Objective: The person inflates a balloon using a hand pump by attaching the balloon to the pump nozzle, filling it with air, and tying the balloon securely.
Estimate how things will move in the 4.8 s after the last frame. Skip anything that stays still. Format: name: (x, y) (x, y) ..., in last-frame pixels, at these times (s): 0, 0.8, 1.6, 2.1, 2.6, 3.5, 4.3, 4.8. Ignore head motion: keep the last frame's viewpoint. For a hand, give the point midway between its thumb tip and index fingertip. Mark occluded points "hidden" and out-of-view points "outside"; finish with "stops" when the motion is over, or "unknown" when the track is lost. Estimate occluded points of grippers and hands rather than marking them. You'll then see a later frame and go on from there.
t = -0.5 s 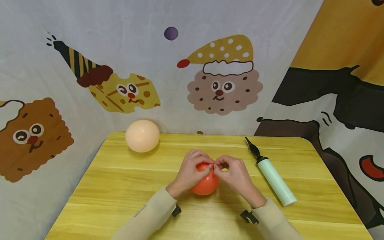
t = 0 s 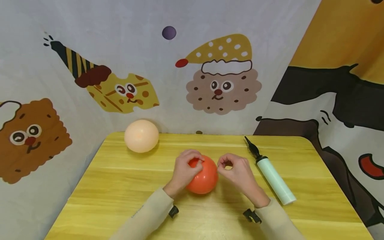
red balloon: (202, 175) (205, 178) (205, 176) (208, 189) (204, 190) (213, 190) (204, 174) (200, 170)
left hand: (205, 161) (209, 162) (213, 164) (210, 166) (210, 168) (209, 170) (203, 158) (197, 163)
right hand: (221, 168) (210, 164) (214, 166) (214, 168) (215, 168) (221, 165) (220, 158) (216, 152)

